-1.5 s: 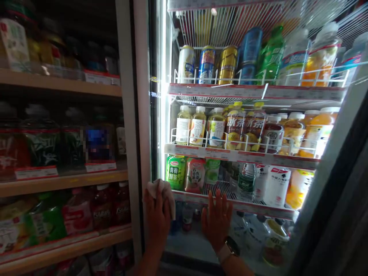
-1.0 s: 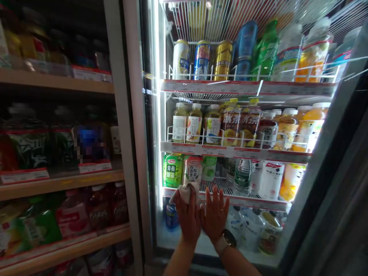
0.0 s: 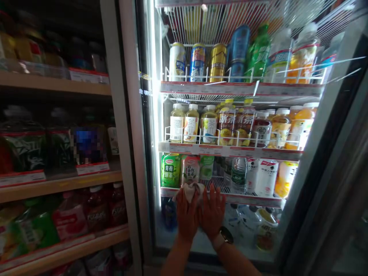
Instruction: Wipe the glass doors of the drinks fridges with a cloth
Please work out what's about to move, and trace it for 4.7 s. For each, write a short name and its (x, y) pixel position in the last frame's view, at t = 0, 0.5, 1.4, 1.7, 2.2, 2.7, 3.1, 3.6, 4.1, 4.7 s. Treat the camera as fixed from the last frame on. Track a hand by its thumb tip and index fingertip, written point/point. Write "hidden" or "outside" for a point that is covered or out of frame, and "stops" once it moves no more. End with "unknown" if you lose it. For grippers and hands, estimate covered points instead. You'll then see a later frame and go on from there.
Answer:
white cleaning cloth: (191, 191) (151, 187) (143, 189) (166, 189) (181, 189) (182, 187) (176, 188) (179, 192) (154, 188) (190, 198)
left hand: (196, 204)/(197, 194) (159, 198)/(149, 187) (154, 199)/(140, 190) (177, 201)/(167, 191) (182, 202)/(181, 191) (190, 203)/(183, 191) (177, 199)/(177, 189) (184, 203)/(182, 193) (161, 198)/(154, 186) (195, 209)/(197, 200)
right hand: (202, 202)/(205, 191) (201, 203)/(205, 190) (202, 203)/(204, 190) (201, 203)/(205, 190) (202, 203)/(205, 190) (202, 202)/(205, 190) (202, 203)/(204, 190) (202, 203)/(205, 190) (202, 208)/(203, 195) (201, 211)/(202, 198)

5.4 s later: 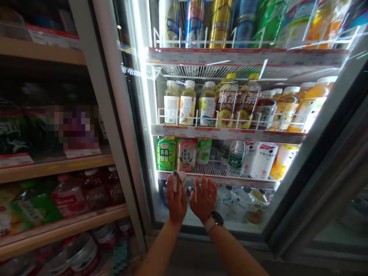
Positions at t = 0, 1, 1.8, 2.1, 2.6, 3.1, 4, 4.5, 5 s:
white cleaning cloth: (178, 179) (191, 174) (172, 173) (182, 191) (197, 161) (215, 179) (250, 179) (245, 180) (298, 165)
left hand: (183, 190)/(180, 181) (194, 189)/(193, 176) (167, 180)/(152, 169) (165, 182)/(154, 170) (170, 184)/(156, 174) (171, 184)/(157, 174) (223, 185)/(221, 170) stops
right hand: (195, 192)/(197, 180) (200, 196)/(200, 184) (172, 181)/(161, 171) (186, 200)/(175, 200) (199, 169)/(184, 165) (220, 188)/(204, 187) (254, 190)/(248, 183) (237, 192)/(243, 182) (269, 182)/(285, 169)

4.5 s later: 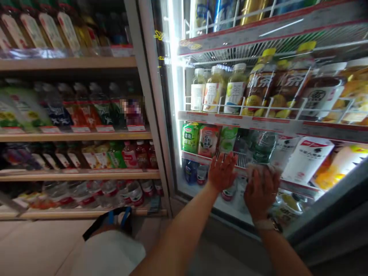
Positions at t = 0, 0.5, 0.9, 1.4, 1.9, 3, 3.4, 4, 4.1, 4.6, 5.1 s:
white cleaning cloth: (260, 171) (339, 166) (248, 171) (360, 181) (262, 169) (348, 178) (269, 170) (270, 164) (266, 164) (240, 189) (261, 151)
right hand: (250, 181)/(255, 171) (290, 179)/(316, 168) (250, 183)/(243, 172) (318, 184)/(364, 181) (264, 182)/(260, 169) (320, 188)/(345, 177) (259, 182)/(264, 172) (264, 177)/(266, 165) (260, 178)/(262, 167) (244, 198)/(231, 191) (258, 164)/(261, 152)

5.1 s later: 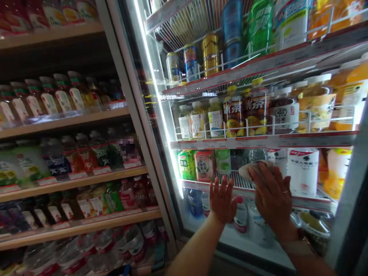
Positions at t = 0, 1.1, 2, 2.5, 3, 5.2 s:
white cleaning cloth: (253, 170) (279, 182) (347, 199) (249, 194) (355, 196) (205, 214)
left hand: (232, 197)/(230, 181) (234, 196)/(231, 181) (232, 196)/(231, 181) (233, 197)/(230, 181) (238, 208)/(234, 193) unknown
right hand: (256, 185)/(252, 172) (273, 197)/(274, 186) (318, 208)/(344, 197) (259, 211)/(248, 199) (319, 204)/(356, 195) (211, 223)/(199, 223)

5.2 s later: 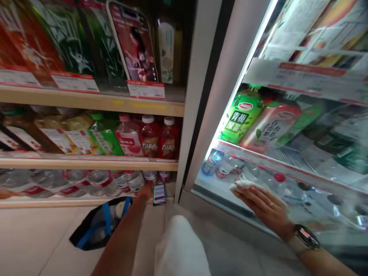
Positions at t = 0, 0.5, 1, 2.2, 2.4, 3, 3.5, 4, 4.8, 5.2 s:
white cleaning cloth: (244, 186) (242, 187) (242, 183) outside outside outside outside outside outside outside
right hand: (253, 198)/(236, 195) (245, 197)/(234, 194) (249, 196)/(234, 191) outside outside outside outside outside outside unknown

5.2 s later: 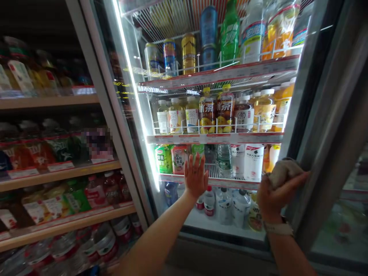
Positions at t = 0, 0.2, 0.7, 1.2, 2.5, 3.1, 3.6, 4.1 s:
white cleaning cloth: (284, 172) (256, 169) (186, 189) (166, 147) (146, 141) (157, 165) (155, 163) (153, 142)
left hand: (206, 171)/(203, 158) (203, 175)/(202, 161) (165, 171)/(159, 159) (166, 173)/(160, 160) (167, 181)/(147, 166) (165, 187)/(148, 168) (165, 189)/(148, 169) (166, 190)/(148, 169)
right hand: (260, 176)/(302, 173) (240, 176)/(266, 168) (196, 199)/(184, 191) (171, 160)/(157, 152) (155, 155)/(137, 147) (164, 173)/(150, 169) (162, 175)/(146, 170) (162, 156)/(144, 149)

